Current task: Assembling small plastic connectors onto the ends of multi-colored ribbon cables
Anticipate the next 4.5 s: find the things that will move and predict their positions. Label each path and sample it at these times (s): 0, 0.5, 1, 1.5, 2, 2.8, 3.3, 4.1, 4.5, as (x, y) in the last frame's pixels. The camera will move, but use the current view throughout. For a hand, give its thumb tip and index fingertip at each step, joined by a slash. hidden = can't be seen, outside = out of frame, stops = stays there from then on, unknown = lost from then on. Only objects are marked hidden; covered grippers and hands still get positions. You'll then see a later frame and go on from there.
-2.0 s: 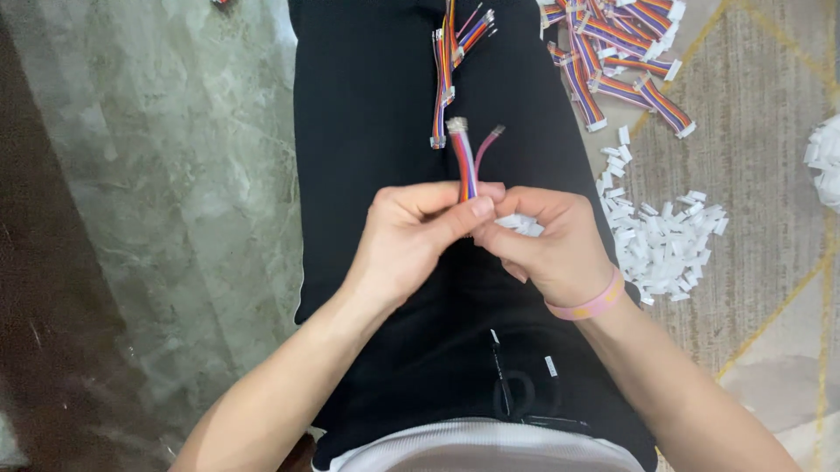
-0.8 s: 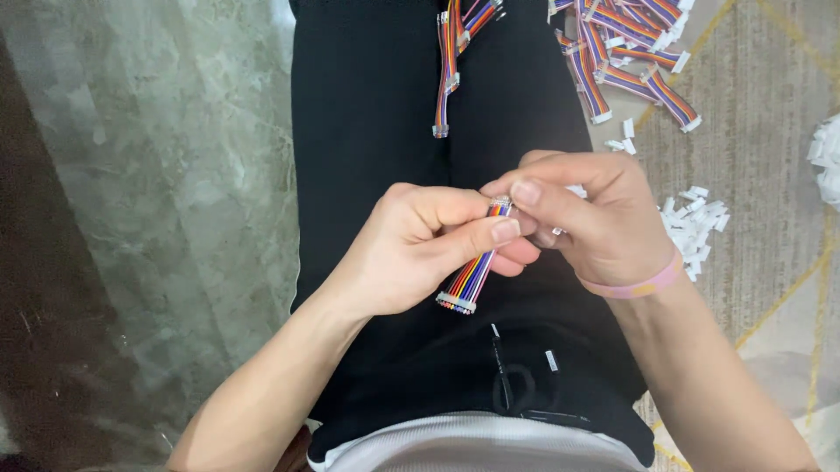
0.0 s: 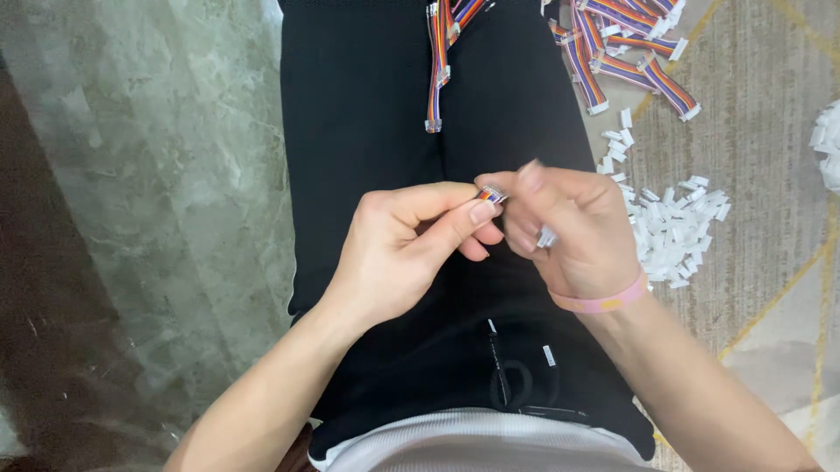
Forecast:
multi-colored ribbon cable: (487, 198) (486, 196) (483, 199) (491, 240) (491, 237) (487, 232) stops
left hand: (480, 213)/(500, 214) (478, 209)/(500, 210) (478, 216)/(490, 213) (482, 254)/(498, 256) (483, 245)/(485, 263) (483, 243)/(476, 264) (481, 247)/(472, 263) stops
right hand: (531, 172)/(494, 184) (555, 205)/(481, 168) (520, 213)/(505, 201) (517, 221)/(497, 197) (522, 233)/(502, 222) stops

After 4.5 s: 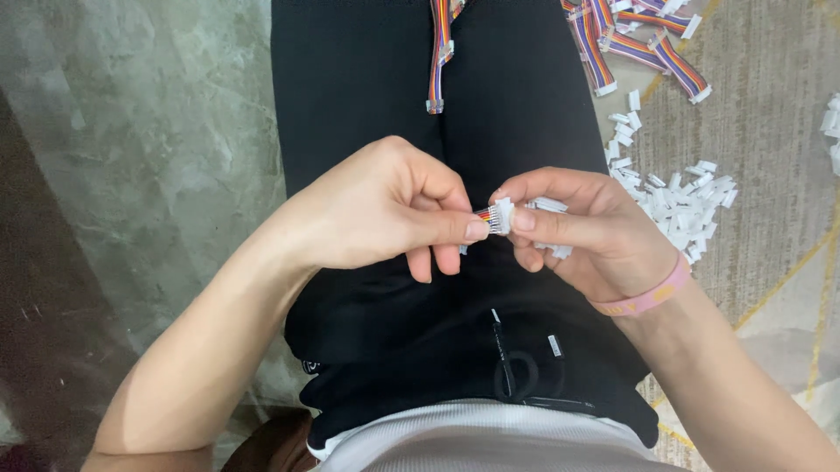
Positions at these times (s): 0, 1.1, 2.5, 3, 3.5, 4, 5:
multi-colored ribbon cable: (483, 218) (477, 213) (472, 206) (477, 212) (471, 206) (465, 193) (629, 22)
handful of white plastic connectors: (551, 223) (557, 210) (541, 206) (543, 208) (539, 210) (538, 201) (640, 173)
small white plastic connector: (503, 215) (497, 213) (488, 202) (491, 207) (486, 206) (487, 194) hidden
left hand: (480, 232)/(468, 253) (474, 222)/(462, 244) (465, 221)/(453, 254) (464, 225)/(456, 260) (452, 212)/(433, 232) (462, 190)/(435, 205) (441, 90)/(420, 81)
right hand: (523, 220)/(504, 205) (506, 226)/(503, 211) (492, 216)/(489, 205) (497, 217)/(490, 209) (492, 219)/(490, 206) (495, 201)/(488, 189) (649, 108)/(619, 88)

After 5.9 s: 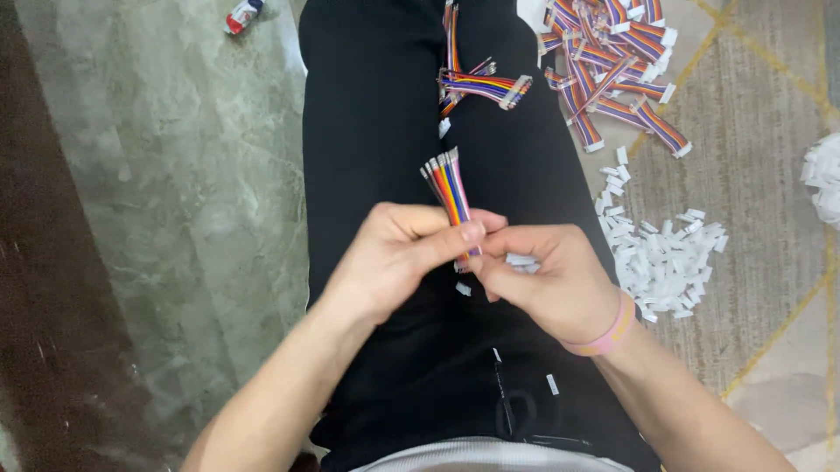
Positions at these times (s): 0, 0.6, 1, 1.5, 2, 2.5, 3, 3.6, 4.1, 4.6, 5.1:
multi-colored ribbon cable: (455, 207) (477, 291) (472, 257) (489, 245) (499, 248) (491, 262) (491, 261) (491, 256) (491, 248) stops
handful of white plastic connectors: (522, 262) (536, 261) (546, 259) (537, 248) (552, 278) (561, 278) (561, 279) (561, 278) (566, 246) (564, 243) (558, 242)
left hand: (472, 234)/(487, 248) (497, 267)/(485, 295) (489, 235)/(505, 240) (490, 250)/(500, 265) (493, 255)/(498, 274) (479, 268)/(482, 286) (485, 268)/(485, 284) (488, 263)/(482, 282) (490, 256)/(480, 275) stops
right hand: (481, 269)/(469, 269) (505, 231)/(487, 228) (519, 208)/(494, 210) (517, 244)/(490, 208) (516, 234)/(494, 231) (525, 254)/(510, 232) (528, 262)/(511, 235) (529, 257)/(509, 241) (529, 255)/(510, 240) (527, 249)/(514, 238) (516, 245)/(510, 235)

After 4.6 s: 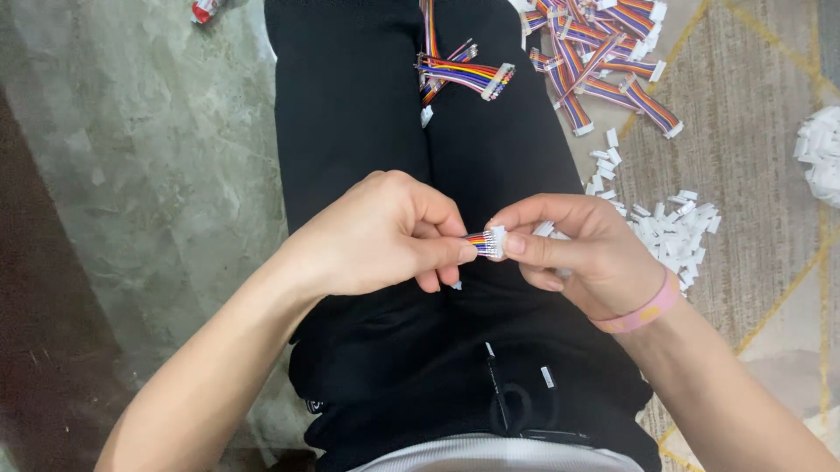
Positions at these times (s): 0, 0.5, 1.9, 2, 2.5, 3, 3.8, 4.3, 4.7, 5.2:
multi-colored ribbon cable: (474, 243) (475, 239) (461, 243) (458, 248) (489, 227) (467, 240) (473, 224) (482, 215) (486, 221) (486, 222)
handful of white plastic connectors: (551, 236) (545, 234) (577, 233) (571, 237) (558, 217) (554, 220) (538, 219) (554, 224) (552, 229) (555, 231)
small white plastic connector: (496, 241) (491, 230) (544, 240) (534, 242) (510, 212) (502, 228) (490, 217) (506, 211) stops
left hand: (468, 253)/(459, 275) (468, 251)/(465, 274) (434, 235)/(444, 234) (440, 234)/(449, 238) (487, 226)/(481, 259) (468, 232)/(476, 257) (468, 220)/(465, 242) (472, 221)/(468, 214) (474, 236)/(473, 226) (469, 235)/(475, 218)
right hand: (513, 244)/(498, 233) (501, 239)/(495, 229) (538, 243)/(519, 235) (531, 247)/(510, 238) (516, 223)/(505, 217) (512, 235)/(500, 223) (497, 224)/(490, 216) (516, 211)/(504, 205) stops

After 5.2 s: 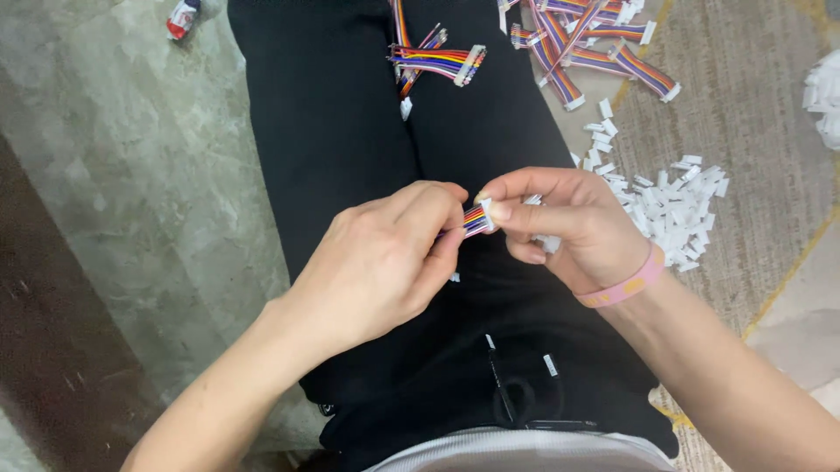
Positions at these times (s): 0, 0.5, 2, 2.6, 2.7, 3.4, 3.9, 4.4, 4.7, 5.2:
multi-colored ribbon cable: (470, 222) (475, 221) (453, 218) (607, 82) (571, 89) stops
multi-colored ribbon cable: (440, 60) (440, 60) (440, 60) (461, 59) (471, 101) (461, 147) (455, 180) (465, 230) (465, 255) (462, 257)
handful of white plastic connectors: (542, 226) (545, 238) (528, 213) (663, 155) (589, 183) (525, 244) hidden hidden hidden (544, 197)
small white plastic connector: (487, 214) (488, 212) (477, 211) (615, 115) (607, 118) (558, 132) stops
left hand: (447, 241)/(450, 224) (458, 226)/(457, 215) (452, 227)/(443, 246) (459, 74)/(467, 43) (463, 95)/(481, 55) (456, 189)/(455, 198) (438, 155)/(474, 145) (472, 201)/(495, 201) (486, 231)/(499, 238) (482, 236)/(489, 242)
right hand: (503, 212)/(488, 202) (501, 212)/(487, 202) (486, 216)/(478, 205) (682, 78)/(634, 80) (581, 116)/(527, 140) (506, 207)/(476, 213) (486, 239)/(460, 241) (531, 186)/(508, 181) (505, 194)/(486, 201) (496, 214)/(482, 199)

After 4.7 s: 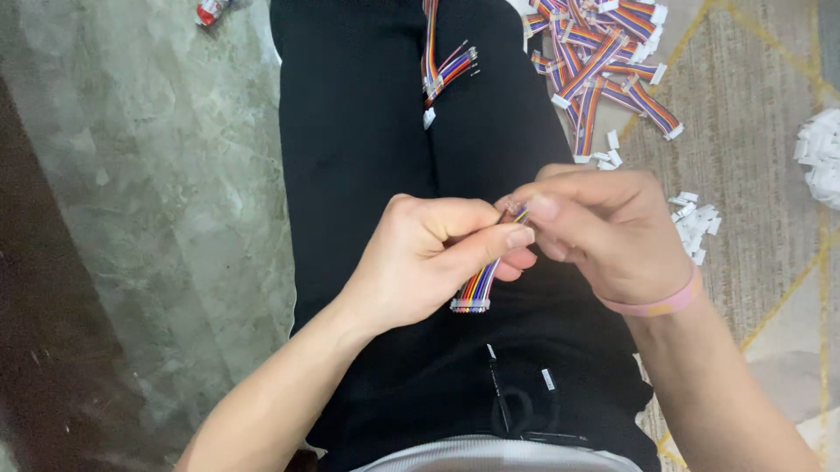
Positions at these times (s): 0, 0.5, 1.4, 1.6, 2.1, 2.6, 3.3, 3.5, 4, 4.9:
multi-colored ribbon cable: (486, 262) (480, 264) (480, 278) (478, 278) (478, 277) (473, 279) (495, 201) (494, 201) (489, 209) (484, 245)
handful of white plastic connectors: hidden (569, 214) (562, 214) (561, 217) (559, 213) (555, 227) (549, 248) (547, 243) (543, 236) (554, 264)
small white plastic connector: hidden hidden hidden hidden hidden hidden hidden hidden (522, 194) (503, 239)
left hand: (515, 240)/(524, 248) (510, 245)/(513, 252) (509, 252)/(516, 257) (508, 255)/(512, 260) (507, 253)/(515, 255) (502, 249)/(511, 256) (489, 214)/(501, 223) (490, 218)/(504, 218) (479, 218)/(495, 225) (479, 252)/(477, 272)
right hand: (535, 207)/(514, 212) (520, 226)/(508, 210) (519, 234)/(511, 223) (512, 237)/(508, 224) (522, 229)/(509, 219) (506, 221)/(493, 214) (533, 182)/(492, 190) (527, 194)/(487, 190) (530, 196)/(503, 169) (522, 240)/(502, 233)

